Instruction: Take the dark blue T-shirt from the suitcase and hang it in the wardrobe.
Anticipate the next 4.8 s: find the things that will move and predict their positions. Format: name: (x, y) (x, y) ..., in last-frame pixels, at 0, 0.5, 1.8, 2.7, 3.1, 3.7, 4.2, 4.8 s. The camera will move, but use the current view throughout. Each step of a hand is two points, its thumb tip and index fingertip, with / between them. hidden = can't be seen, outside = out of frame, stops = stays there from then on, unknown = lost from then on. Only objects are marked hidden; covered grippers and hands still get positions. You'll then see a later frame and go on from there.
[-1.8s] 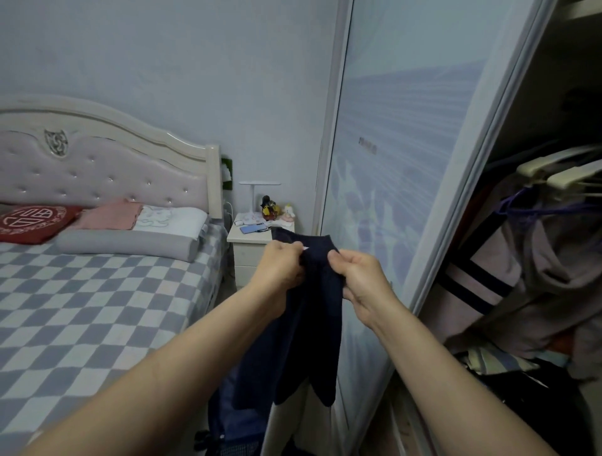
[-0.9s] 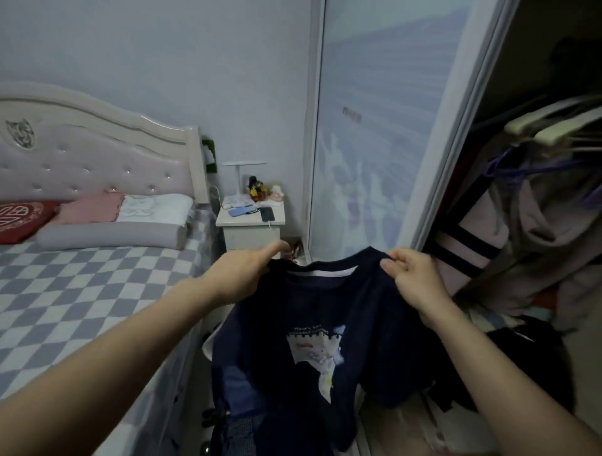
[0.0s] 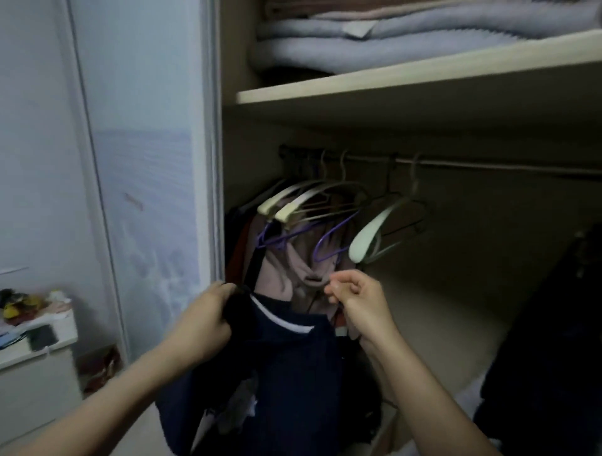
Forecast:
navy cartoon-print T-shirt with cream sleeves: (263, 381) (275, 327) outside outside outside outside outside outside
purple wire hanger: (339, 233) (340, 231) (279, 390) (210, 411) (114, 399) (72, 442) outside (23, 393)
left hand: (217, 315)/(243, 296) (250, 272)/(271, 260) (53, 403)/(118, 356) (0, 434)/(45, 395) (67, 407)/(101, 381) (59, 373)/(65, 401) outside (7, 362)/(14, 373)
right hand: (332, 286)/(324, 282) (324, 233)/(344, 230) (261, 353)/(261, 377) (223, 389)/(229, 398) (101, 389)/(128, 398) (123, 402)/(97, 414) (192, 393)/(164, 388) (156, 343)/(135, 337)

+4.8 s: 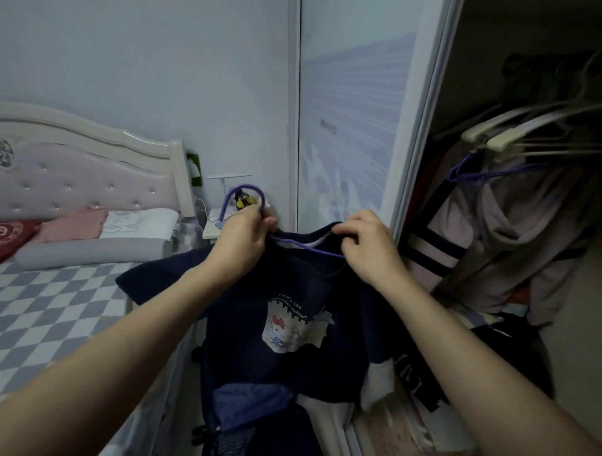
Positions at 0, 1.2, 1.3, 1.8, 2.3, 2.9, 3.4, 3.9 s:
navy cartoon-print T-shirt with cream sleeves: (287, 329) (301, 313) (300, 316) (308, 331) (462, 417) outside outside outside
purple wire hanger: (273, 237) (313, 193) (315, 197) (334, 216) (452, 247) outside hidden hidden
left hand: (270, 213)/(271, 222) (210, 227)/(211, 229) (206, 226)/(205, 229) (249, 221)/(257, 217) (417, 239)/(423, 245) outside outside outside
right hand: (349, 235)/(335, 226) (375, 216)/(377, 219) (378, 222)/(380, 225) (394, 263)/(406, 263) (508, 325)/(533, 345) outside outside outside

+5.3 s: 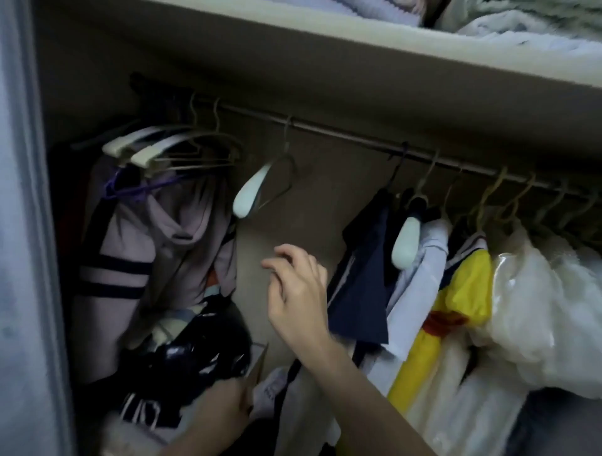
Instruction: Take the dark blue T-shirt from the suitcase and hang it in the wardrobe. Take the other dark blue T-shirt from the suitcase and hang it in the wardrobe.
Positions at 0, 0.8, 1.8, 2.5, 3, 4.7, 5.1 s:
left hand: (254, 396)/(255, 396) outside outside outside outside unknown
right hand: (276, 277)/(263, 266) outside outside outside outside outside outside

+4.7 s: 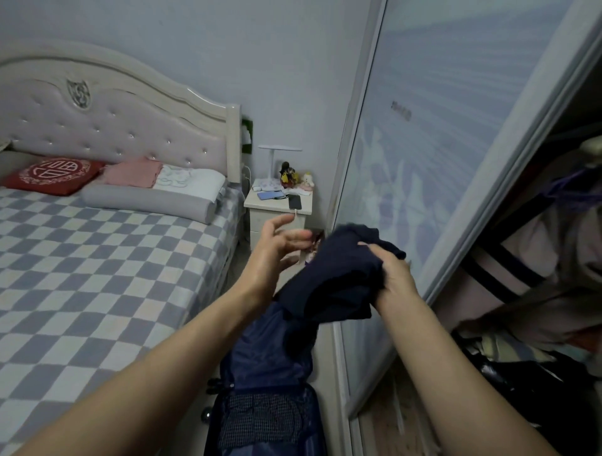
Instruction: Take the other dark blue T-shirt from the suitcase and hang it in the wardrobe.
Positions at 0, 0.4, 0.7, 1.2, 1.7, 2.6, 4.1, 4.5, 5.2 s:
navy cherries-print T-shirt: (334, 280) (343, 286) (293, 390) (279, 453) (279, 453) (267, 442) (363, 278) (391, 321) (507, 315)
left hand: (300, 237)/(302, 215) (315, 268)/(313, 276) (298, 303)/(299, 315) (255, 363)/(261, 374) (234, 445)/(240, 447) (237, 439)/(243, 407) (314, 204)/(337, 221) (403, 269)/(436, 254) (591, 246)/outside
right hand: (357, 245)/(358, 243) (372, 261)/(384, 260) (324, 327)/(329, 315) (312, 384)/(314, 380) outside/(274, 452) (282, 395)/(276, 391) (470, 235)/(444, 221) (473, 304)/(454, 278) outside

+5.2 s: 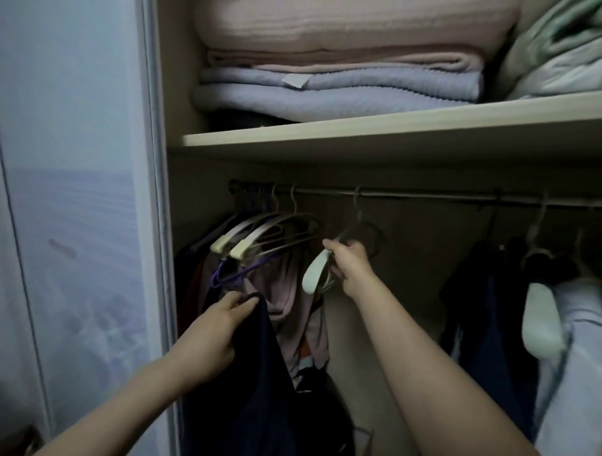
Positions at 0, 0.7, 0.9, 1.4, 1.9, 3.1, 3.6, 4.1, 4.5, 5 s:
navy cherries-print T-shirt: (245, 390) (215, 397) (195, 433) outside outside outside outside outside outside outside
pale green plastic hanger: (334, 252) (305, 274) (297, 340) outside outside outside outside outside outside outside
left hand: (229, 331)/(260, 286) (190, 347)/(217, 301) (174, 380)/(200, 330) outside outside outside outside outside outside outside
right hand: (322, 243)/(334, 241) (297, 277)/(298, 257) (294, 313)/(299, 313) (275, 422)/(285, 440) outside outside outside outside outside outside

